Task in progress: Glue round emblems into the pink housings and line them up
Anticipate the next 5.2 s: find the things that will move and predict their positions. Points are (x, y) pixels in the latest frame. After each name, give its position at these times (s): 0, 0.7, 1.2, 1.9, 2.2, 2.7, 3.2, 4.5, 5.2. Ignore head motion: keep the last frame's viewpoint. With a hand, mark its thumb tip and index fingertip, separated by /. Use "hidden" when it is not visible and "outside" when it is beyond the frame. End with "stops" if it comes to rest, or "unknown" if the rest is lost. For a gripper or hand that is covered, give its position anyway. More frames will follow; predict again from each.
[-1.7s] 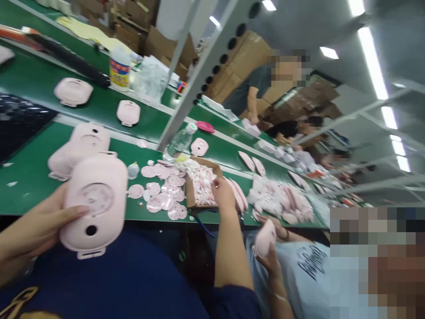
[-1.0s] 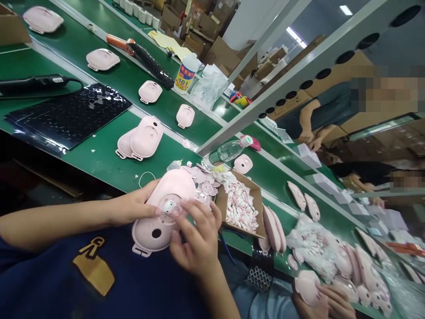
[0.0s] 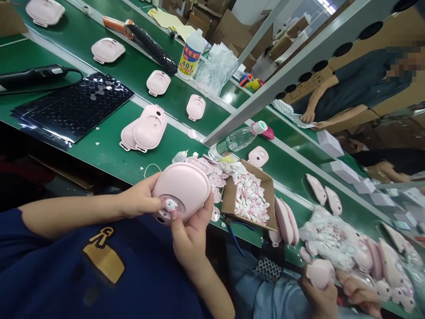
pink oval housing: (181, 192) (179, 193) (140, 127) (198, 108) stops
pink oval housing: (158, 83) (158, 83) (158, 83) (158, 83) (192, 78) (199, 51) (105, 80) (144, 197) (161, 188)
small white emblem: (171, 205) (171, 204) (135, 132) hidden hidden hidden hidden hidden hidden
round pink patterned disc: hidden hidden hidden hidden hidden hidden (196, 195) (153, 197) (157, 204)
left hand: (173, 200)/(176, 179) (176, 208)/(175, 182) (146, 136)/(137, 119) (189, 94)/(189, 90) (180, 94)/(180, 93) (180, 78)/(178, 75) (92, 64)/(91, 65) (141, 195)/(160, 162) (155, 201)/(163, 162)
right hand: (177, 211)/(209, 188) (176, 211)/(208, 189) (189, 201)/(201, 183) (192, 199)/(194, 189) (193, 197)/(195, 189) (196, 196)/(194, 189) (189, 198)/(188, 190) (158, 219)/(145, 208) (168, 208)/(159, 207)

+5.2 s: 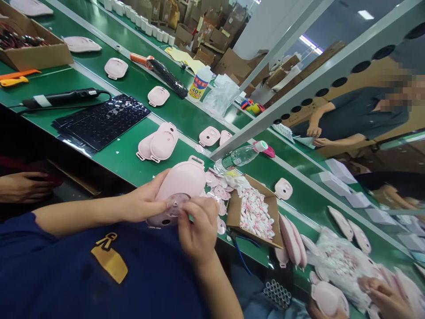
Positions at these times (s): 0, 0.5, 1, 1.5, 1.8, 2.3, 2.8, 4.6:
pink oval housing: (178, 192) (157, 166) (160, 164) (171, 171) (171, 172) (174, 174) (174, 174) (172, 169)
small translucent glue bottle: (188, 169) (188, 169) (199, 211) (191, 222) (190, 222) (193, 225) (195, 225) (194, 166)
round pink patterned disc: (177, 205) (158, 169) (163, 183) hidden hidden hidden hidden (166, 172)
left hand: (173, 204)/(178, 170) (149, 170)/(151, 143) (152, 186)/(148, 151) (158, 190)/(167, 160) (157, 191)/(167, 163) (159, 193)/(169, 168) (159, 197)/(162, 161) (171, 175)/(170, 151)
right hand: (185, 209)/(178, 208) (188, 176)/(199, 168) (194, 219)/(199, 197) (192, 229)/(194, 208) (191, 229)/(192, 209) (193, 231)/(194, 211) (194, 232)/(196, 211) (247, 203)/(250, 204)

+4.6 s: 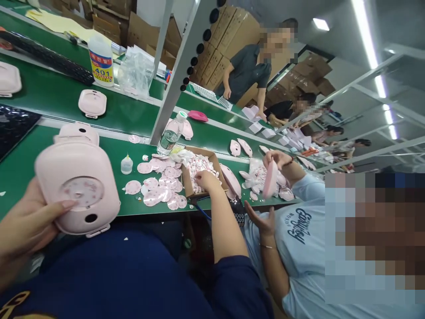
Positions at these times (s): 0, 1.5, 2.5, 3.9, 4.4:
pink oval housing: (78, 187) (123, 208) (130, 196) (129, 198) (125, 200)
round pink patterned disc: (82, 191) (127, 212) (131, 216) (131, 213) (128, 207)
small white emblem: hidden (114, 216) (120, 217) (121, 215) (121, 207)
left hand: (88, 193)/(76, 164) (116, 218)/(116, 179) (128, 220)/(121, 182) (127, 216)/(118, 184) (119, 206)/(114, 175)
right hand: (195, 173)/(197, 172) (128, 217)/(148, 181) (130, 216)/(140, 189) (128, 218)/(143, 185) (131, 216)/(138, 192)

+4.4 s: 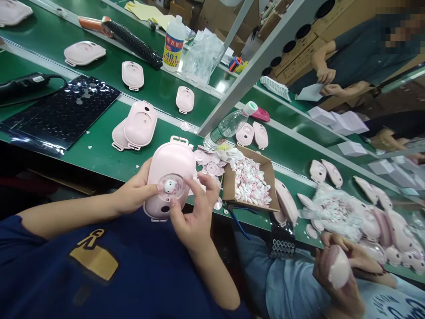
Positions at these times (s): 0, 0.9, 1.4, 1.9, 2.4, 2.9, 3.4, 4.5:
pink oval housing: (170, 180) (125, 139) (114, 139) (125, 151) (133, 160) (130, 164) (166, 185) (165, 191)
round pink patterned disc: (171, 187) (122, 147) (110, 148) (122, 157) (132, 165) (130, 167) (169, 186) (168, 197)
small white emblem: (171, 186) (194, 196) (158, 160) stops
small white emblem: hidden hidden hidden hidden hidden (240, 175) (167, 193) (167, 197)
left hand: (166, 184)/(164, 154) (123, 151)/(116, 124) (111, 151)/(102, 124) unknown
right hand: (174, 197)/(187, 176) (194, 198)/(189, 196) (161, 169)/(160, 169) (234, 178)/(235, 175) (231, 181)/(233, 178) (238, 175)/(241, 173) (165, 202)/(167, 192) (172, 205)/(204, 169)

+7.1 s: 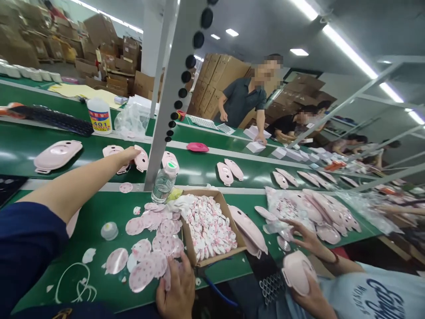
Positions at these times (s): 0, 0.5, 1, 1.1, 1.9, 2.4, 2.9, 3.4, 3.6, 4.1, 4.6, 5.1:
pink oval housing: (114, 154) (113, 164) (30, 140) (18, 188) (82, 271) (95, 283) (100, 289) (104, 291) (106, 286) (26, 278) (72, 275) (84, 269)
small translucent glue bottle: (110, 231) (110, 231) (110, 231) (110, 231) (110, 231) (110, 231) (110, 231) (110, 231) (110, 231) (110, 231) (115, 245) outside
round pink patterned disc: (116, 261) (116, 261) (116, 261) (116, 261) (114, 267) outside outside outside outside outside outside outside
right hand: (161, 290)/(194, 268) (157, 298)/(175, 262) (160, 284)/(155, 270) (160, 283)/(153, 269) (119, 275)/(112, 274) outside outside outside outside (126, 303)/(111, 290) (105, 252)/(111, 232) outside

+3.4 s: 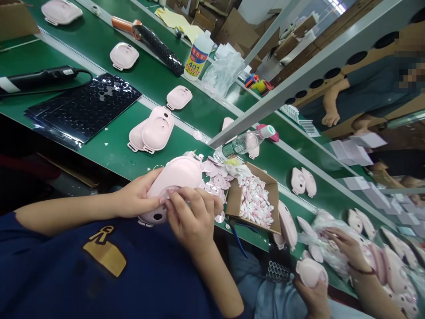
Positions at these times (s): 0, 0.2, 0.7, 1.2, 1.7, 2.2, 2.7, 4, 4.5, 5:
pink oval housing: (171, 189) (173, 187) (137, 150) (146, 161) (156, 159) (158, 167) (167, 169) (144, 135) hidden hidden
small translucent glue bottle: (187, 157) (187, 157) (187, 157) (201, 164) (188, 217) (184, 223) (188, 222) (217, 196) (188, 154) (188, 154)
round pink patterned disc: (170, 196) (171, 196) (136, 154) (153, 173) (162, 183) hidden hidden (141, 155) hidden hidden
left hand: (167, 198)/(173, 172) (168, 198)/(175, 173) (134, 155)/(131, 139) (144, 175)/(143, 146) (149, 185)/(152, 156) (148, 189)/(154, 165) (151, 188)/(159, 163) (141, 158)/(136, 134) unknown
right hand: (171, 200)/(169, 193) (171, 199)/(169, 198) (196, 200)/(188, 188) (194, 164)/(198, 155) (185, 225)/(188, 203) (185, 228)/(184, 202) (189, 226)/(189, 202) (207, 201)/(215, 184) (195, 157)/(205, 150) (246, 186)/(248, 185)

